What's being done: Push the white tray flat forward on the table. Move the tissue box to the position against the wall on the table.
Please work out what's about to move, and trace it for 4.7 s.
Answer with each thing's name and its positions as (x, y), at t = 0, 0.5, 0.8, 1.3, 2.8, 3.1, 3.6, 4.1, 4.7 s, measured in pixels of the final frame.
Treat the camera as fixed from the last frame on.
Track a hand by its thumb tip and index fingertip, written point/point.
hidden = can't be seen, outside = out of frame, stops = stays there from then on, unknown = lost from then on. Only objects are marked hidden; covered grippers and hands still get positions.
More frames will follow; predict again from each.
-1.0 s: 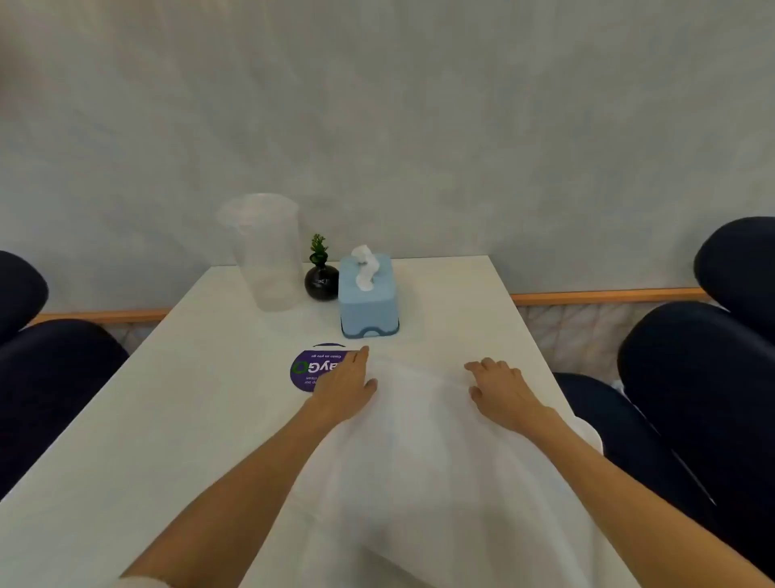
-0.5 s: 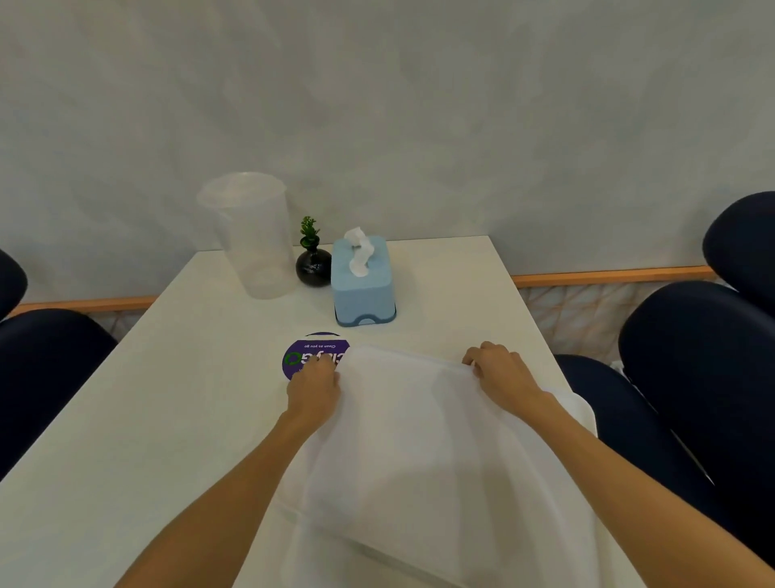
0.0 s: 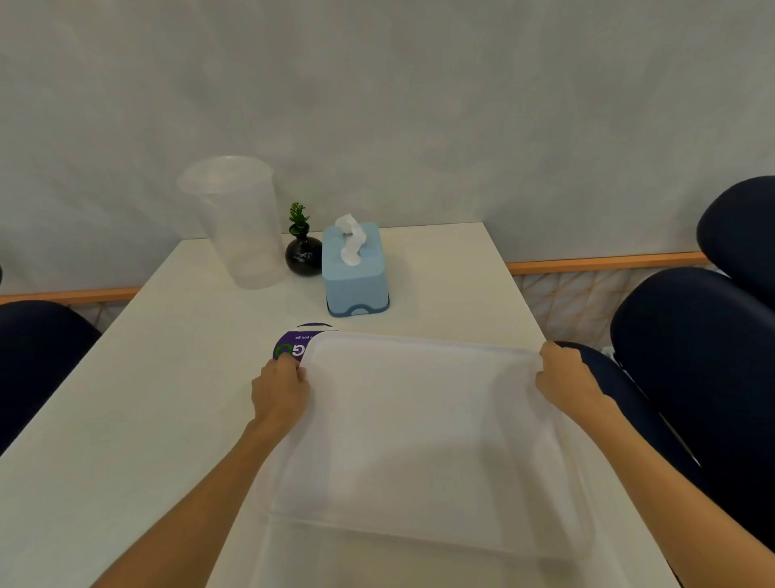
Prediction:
translucent white tray: (427, 434) (424, 415) (425, 400) (425, 404) (444, 438) stops
light blue tissue box: (355, 269) (355, 269) (355, 269) (355, 269) (371, 262) (373, 260) (412, 231) (431, 223) (438, 218)
left hand: (294, 366)/(290, 368) (291, 371)/(286, 379) (296, 360)/(293, 365) (307, 331)/(298, 320) (369, 283)/(318, 254) (344, 268)/(337, 257) (380, 227)/(379, 227) (402, 215)/(397, 220) (411, 208)/(403, 216)
right hand: (546, 370)/(548, 363) (537, 350)/(532, 349) (526, 336)/(527, 333) (518, 310)/(517, 300) (408, 235)/(423, 246) (401, 232)/(408, 238) (440, 219)/(448, 220) (455, 212)/(464, 216) (461, 207)/(470, 211)

